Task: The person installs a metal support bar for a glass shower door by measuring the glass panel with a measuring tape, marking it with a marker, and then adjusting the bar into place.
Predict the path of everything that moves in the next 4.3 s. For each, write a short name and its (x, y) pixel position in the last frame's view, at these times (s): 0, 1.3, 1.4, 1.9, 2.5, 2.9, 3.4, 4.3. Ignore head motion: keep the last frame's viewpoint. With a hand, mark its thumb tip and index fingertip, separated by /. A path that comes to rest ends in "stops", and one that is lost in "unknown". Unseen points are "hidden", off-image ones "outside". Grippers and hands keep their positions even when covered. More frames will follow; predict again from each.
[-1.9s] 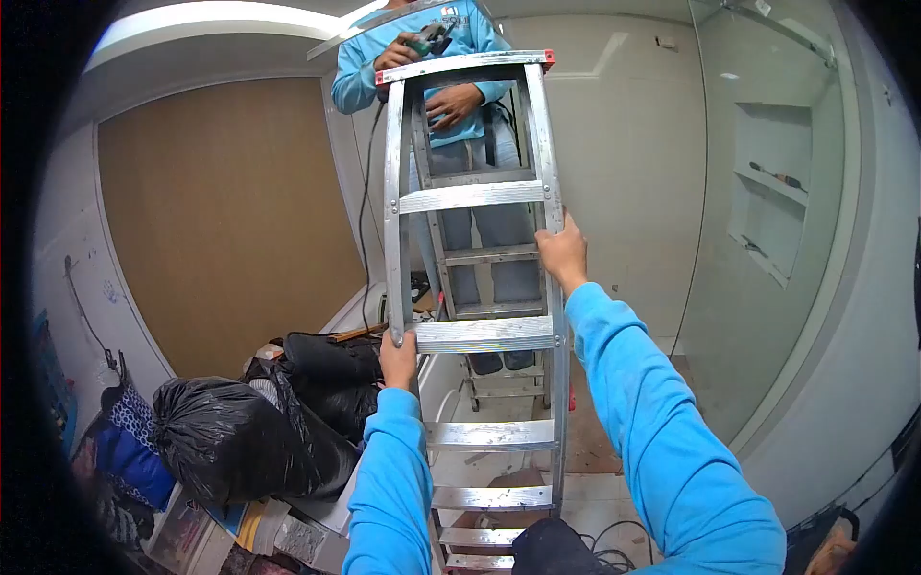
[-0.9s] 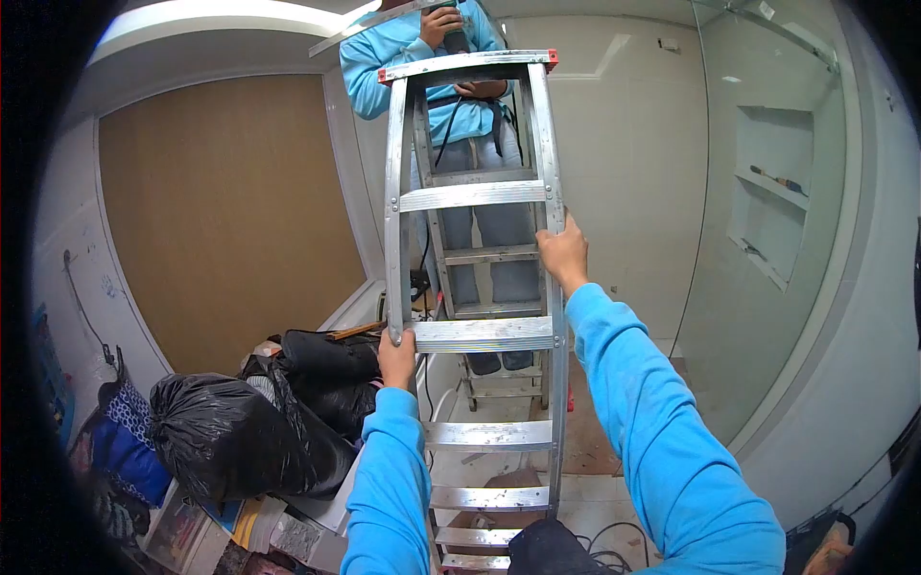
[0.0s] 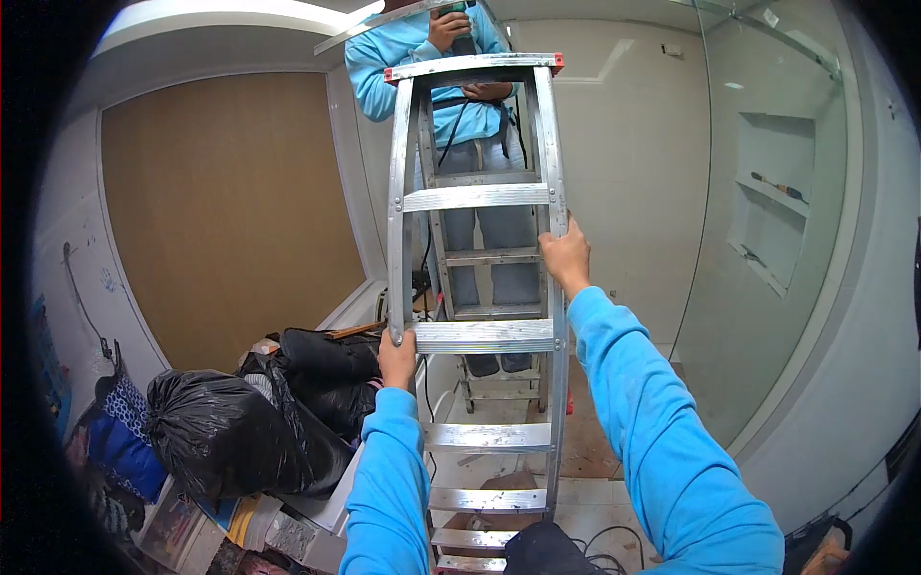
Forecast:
aluminum stepladder with red corner caps: (479, 325) (485, 322) (486, 322) (488, 323) (487, 323) (492, 315) (483, 277) (460, 225)
right hand: (549, 235)/(562, 208) (551, 236)/(569, 205) (551, 237)/(569, 207) (551, 237)/(571, 208) (551, 237)/(570, 208) (552, 240)/(571, 210) (595, 40)/(585, 48) (511, 15)/(496, 19)

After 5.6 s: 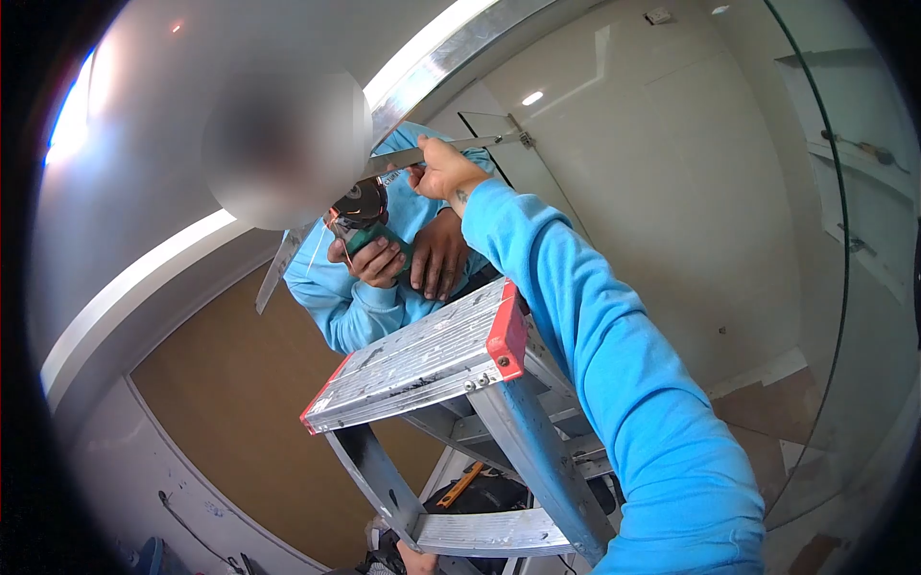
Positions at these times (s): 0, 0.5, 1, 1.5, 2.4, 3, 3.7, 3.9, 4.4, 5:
aluminum stepladder with red corner caps: hidden hidden hidden hidden hidden (484, 528) (499, 529) (495, 532) (439, 572) outside
right hand: (421, 134)/(413, 148) (417, 136)/(410, 149) (419, 136)/(413, 148) (420, 134)/(412, 147) (420, 134)/(413, 147) (421, 134)/(414, 147) (391, 172)/(395, 163) (408, 194)/(413, 173) (408, 373)/(413, 356) (407, 357)/(421, 350)

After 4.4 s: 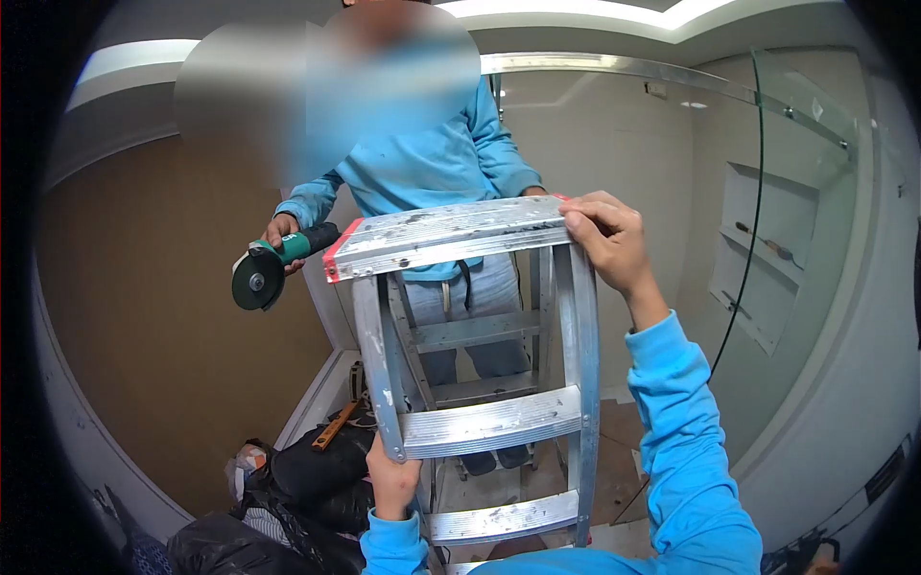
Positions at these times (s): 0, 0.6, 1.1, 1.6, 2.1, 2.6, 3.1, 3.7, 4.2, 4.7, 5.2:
aluminum stepladder with red corner caps: (492, 446) (471, 459) (474, 464) (474, 461) (488, 460) (504, 462) (515, 460) (515, 465) (514, 467) (513, 466) outside
left hand: (420, 443)/(410, 426) (417, 451)/(400, 421) (421, 459)/(399, 424) (423, 474)/(406, 433) (423, 473)/(414, 445) (420, 472)/(414, 451) (419, 478)/(412, 468) (419, 478)/(415, 477) (422, 476)/(414, 466) (417, 473)/(411, 471) (449, 546)/(432, 522)
right hand: (571, 216)/(566, 209) (579, 205)/(574, 208) (578, 211)/(573, 212) (577, 212)/(573, 213) (577, 217)/(570, 214) (582, 221)/(574, 215) (583, 221)/(576, 216) (584, 224)/(575, 217) (587, 224)/(578, 216) (578, 250)/(599, 193) (571, 519)/(583, 493)

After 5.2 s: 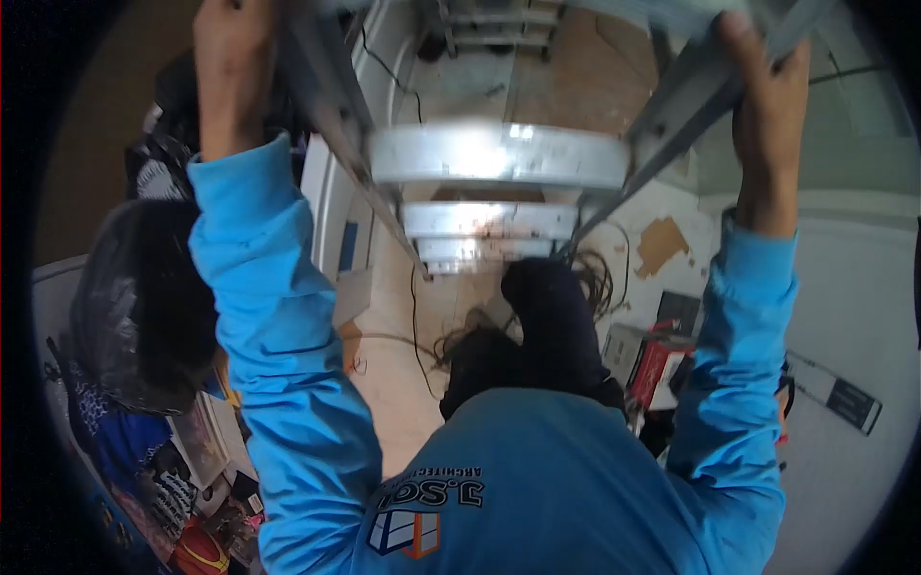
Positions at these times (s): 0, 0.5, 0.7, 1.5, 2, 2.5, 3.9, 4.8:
aluminum stepladder with red corner caps: (497, 144) (534, 299) (599, 384) (645, 428) (443, 411) (574, 370) (778, 467) hidden
left hand: outside (290, 115)/(294, 100) (285, 231)/(287, 182) (273, 355)/(270, 312) (202, 322)/(214, 285) (266, 354)/(259, 316) unknown
right hand: (732, 25)/(743, 4) (865, 219)/(847, 147) (857, 365)/(872, 266) (752, 557)/(870, 441) outside/(808, 435) (676, 538)/(771, 423) (637, 413)/(640, 398) (701, 289)/(701, 280)

